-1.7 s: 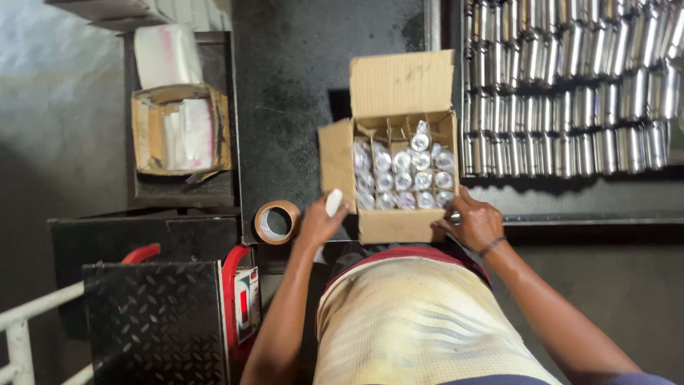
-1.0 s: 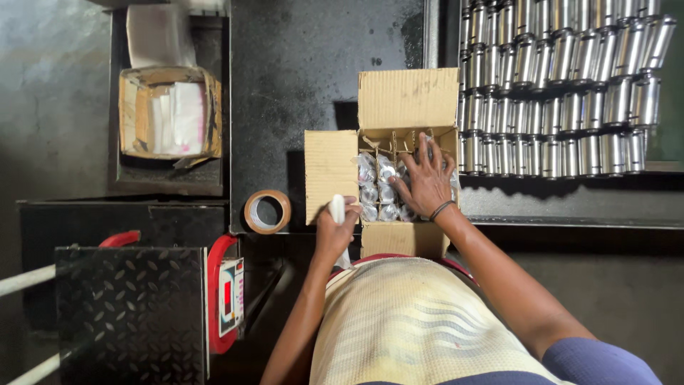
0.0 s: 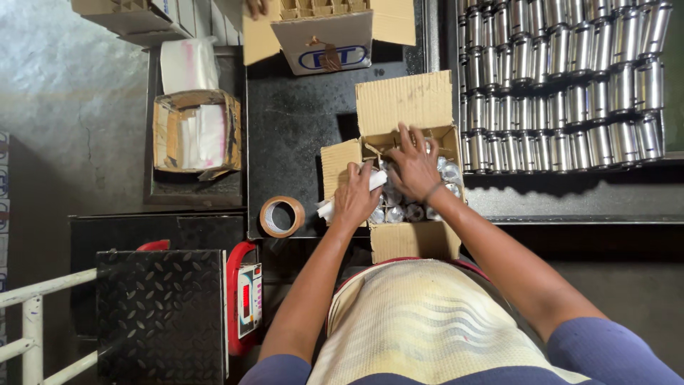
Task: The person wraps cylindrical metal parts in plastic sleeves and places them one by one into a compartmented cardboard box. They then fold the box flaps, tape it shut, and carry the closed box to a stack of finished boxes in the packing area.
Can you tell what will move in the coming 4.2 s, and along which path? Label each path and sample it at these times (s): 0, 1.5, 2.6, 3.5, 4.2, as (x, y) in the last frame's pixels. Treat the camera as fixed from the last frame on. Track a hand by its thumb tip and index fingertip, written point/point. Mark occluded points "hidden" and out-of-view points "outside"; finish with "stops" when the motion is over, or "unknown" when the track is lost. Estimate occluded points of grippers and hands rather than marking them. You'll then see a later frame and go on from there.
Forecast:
bundle of white plastic sleeves: (351, 195) (381, 216) (416, 215) (355, 245) (392, 221)
cylindrical metal part: hidden hidden (444, 200) (391, 155) (386, 161)
clear plastic sleeve: hidden (425, 209) (437, 200) (391, 154) (386, 161)
left hand: (381, 188)/(369, 167) (398, 193)/(394, 190) (425, 194)/(426, 191) (358, 213)/(359, 222) (386, 192)/(392, 187)
right hand: (390, 168)/(392, 155) (425, 191)/(430, 189) (441, 196)/(432, 194) (390, 156)/(388, 145) (416, 191)/(414, 189)

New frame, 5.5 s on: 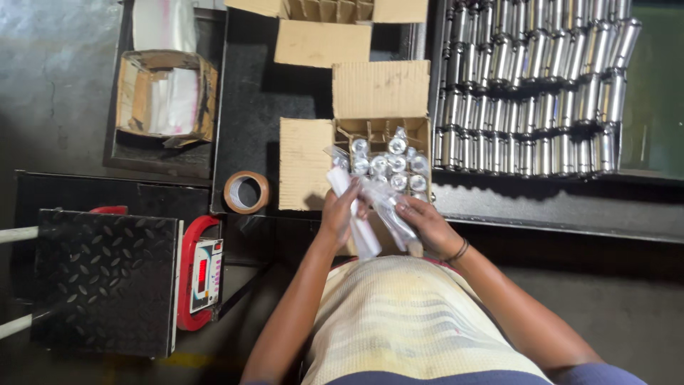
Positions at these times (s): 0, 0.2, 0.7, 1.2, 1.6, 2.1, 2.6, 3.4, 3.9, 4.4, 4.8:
bundle of white plastic sleeves: (353, 212) (337, 223) (340, 223) (360, 200) (368, 183) (383, 183) (325, 226) (316, 238) (332, 217) (387, 200) (386, 184)
cylindrical metal part: (393, 212) (396, 143) (385, 137) (377, 149) stops
cylindrical metal part: hidden hidden hidden hidden (530, 157) (425, 193) (364, 158) (348, 147) (339, 148) stops
clear plastic sleeve: (387, 209) (379, 138) (385, 136) (377, 148) (377, 148) hidden hidden hidden hidden hidden hidden
clear plastic sleeve: hidden hidden hidden (400, 187) (371, 176) (395, 167) (358, 149) (351, 146) (341, 149) hidden hidden
clear plastic sleeve: hidden hidden hidden hidden hidden hidden hidden hidden hidden (406, 202) (428, 173)
left hand: (358, 182)/(362, 181) (338, 189)/(343, 197) (345, 203)/(349, 200) (378, 176)/(380, 177) (384, 187)/(375, 185) (400, 183)/(396, 179) (319, 191)/(326, 203) (314, 205)/(317, 214) (340, 194)/(341, 186) (403, 190)/(400, 189) (408, 196)/(399, 194)
right hand: (400, 203)/(391, 195) (396, 153)/(398, 136) (387, 145)/(390, 128) (405, 175)/(411, 176) (485, 178)/(513, 162) (437, 200)/(438, 207) (364, 142)/(353, 144) (351, 151)/(347, 142) (356, 164)/(358, 155) (404, 213)/(401, 180) (448, 185)/(454, 147)

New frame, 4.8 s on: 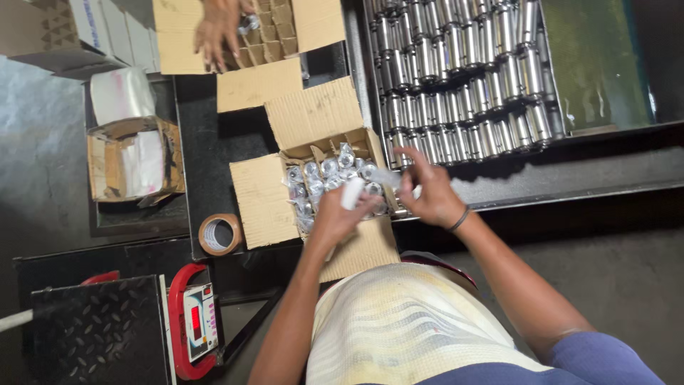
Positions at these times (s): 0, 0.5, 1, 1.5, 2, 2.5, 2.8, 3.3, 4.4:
bundle of white plastic sleeves: (348, 198) (347, 201) (342, 198) (312, 231) (298, 256) (299, 256) (313, 246) (331, 221) (353, 215)
cylindrical metal part: hidden hidden (440, 155) (349, 223) (299, 160) (301, 160) (301, 156) (291, 159) (291, 159)
clear plastic sleeve: (383, 179) (379, 191) (369, 184) (341, 214) (299, 158) (305, 158) (305, 155) (294, 159) (294, 159)
left hand: (371, 204)/(365, 204) (364, 209)/(358, 202) (353, 194)/(348, 192) (304, 200)/(309, 209) (291, 224)/(295, 234) (292, 223)/(296, 234) (315, 226)/(319, 220) (339, 192)/(339, 190) (371, 199)/(374, 208)
right hand: (406, 186)/(401, 149) (383, 202)/(394, 166) (452, 162)/(450, 172) (356, 211)/(349, 197) (303, 160)/(304, 155) (303, 163)/(305, 151) (298, 151)/(303, 141) (361, 185)/(364, 188) (373, 188)/(367, 184)

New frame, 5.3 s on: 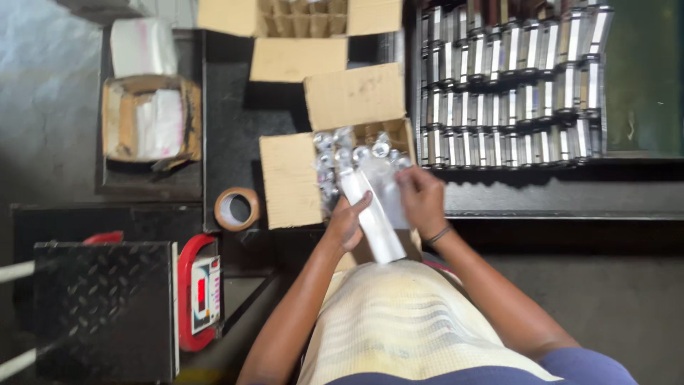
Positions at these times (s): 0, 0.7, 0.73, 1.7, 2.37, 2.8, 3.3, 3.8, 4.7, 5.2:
bundle of white plastic sleeves: (370, 216) (373, 182) (375, 182) (337, 225) (399, 197) (377, 185) (393, 205) (337, 216) (392, 207) (390, 188)
cylindrical metal part: hidden (544, 142) (527, 143) (368, 143) (360, 135) stops
cylindrical metal part: hidden hidden hidden hidden hidden (524, 143) (417, 181) (469, 141) (378, 133) (378, 133)
clear plastic sleeve: (389, 192) (427, 191) (431, 190) (363, 141) (359, 136) (359, 136) hidden hidden hidden hidden
clear plastic sleeve: hidden hidden hidden hidden (409, 210) (401, 185) (388, 159) (450, 130) (380, 133) (380, 133)
clear plastic sleeve: hidden hidden hidden hidden hidden hidden hidden hidden (420, 209) (426, 186)
left hand: (367, 190)/(369, 178) (390, 182)/(384, 191) (391, 181)/(385, 188) (339, 195)/(343, 194) (408, 191)/(402, 193) (390, 185)/(384, 189) (394, 212)/(400, 201) (339, 183)/(342, 192) (413, 195)/(403, 186) (409, 187)/(400, 192)
right hand: (391, 185)/(389, 183) (527, 154)/(538, 170) (520, 156)/(525, 170) (377, 134)/(379, 125) (413, 208)/(417, 181) (510, 157)/(527, 166) (425, 192)/(427, 196) (465, 171)/(468, 152) (423, 207)/(421, 179) (521, 153)/(512, 162)

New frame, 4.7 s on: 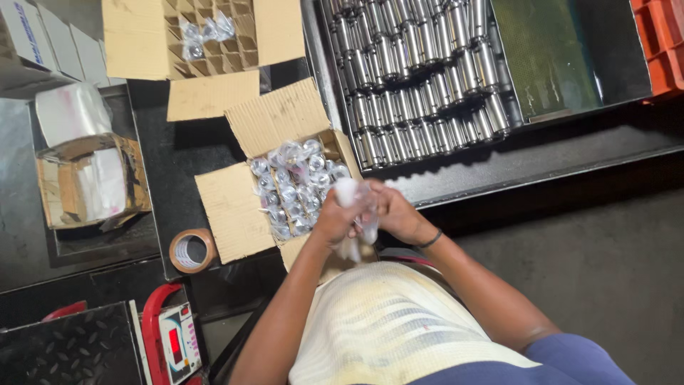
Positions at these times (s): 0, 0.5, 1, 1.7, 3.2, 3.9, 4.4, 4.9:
bundle of white plastic sleeves: (346, 214) (336, 196) (322, 224) (290, 244) (323, 205) (369, 206) (299, 247) (287, 243)
cylindrical metal part: hidden (447, 129) (354, 221) (352, 215) (334, 162) stops
cylindrical metal part: hidden hidden hidden hidden hidden (357, 193) (336, 143) (335, 135)
clear plastic sleeve: (367, 211) (366, 187) (346, 222) (333, 211) (334, 158) (334, 158) hidden hidden
clear plastic sleeve: hidden hidden hidden hidden (372, 191) (332, 194) (333, 142) (334, 136)
left hand: (362, 198)/(352, 191) (353, 192)/(348, 199) (341, 198)/(347, 210) (291, 212)/(299, 215) (340, 197)/(338, 192) (366, 205)/(371, 190) (301, 217)/(308, 219) (298, 231)/(299, 237)
right hand: (366, 208)/(362, 181) (454, 136)/(450, 146) (358, 202)/(345, 204) (351, 199)/(347, 195) (388, 186)/(392, 150) (369, 198)/(361, 180) (342, 146)/(344, 128) (336, 128)/(332, 126)

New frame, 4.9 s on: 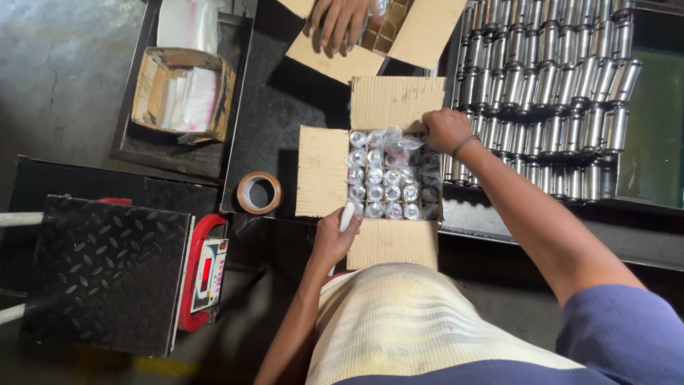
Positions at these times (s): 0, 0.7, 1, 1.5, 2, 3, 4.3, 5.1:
compartmented cardboard box: (395, 174) (395, 174) (395, 174) (395, 181) (359, 208) stops
brown packing tape roll: (259, 192) (259, 192) (259, 192) (259, 192) (259, 192) (259, 192) (369, 204) (381, 149)
bundle of white plastic sleeves: (344, 220) (328, 243) (337, 255) (340, 237) (282, 190) (347, 237) (332, 231) (345, 235)
left hand: (360, 214)/(355, 220) (344, 234)/(338, 230) (354, 263)/(348, 245) (358, 221)/(358, 229) (321, 208)/(265, 166) (368, 241)/(370, 220) (372, 228)/(371, 203) (381, 229)/(355, 217)
right hand: (423, 133)/(418, 130) (394, 143)/(393, 139) (369, 138)/(382, 129) (450, 237)/(439, 239) (386, 190)/(395, 187) (373, 208)/(375, 195) (383, 207)/(380, 199) (372, 157)/(371, 152)

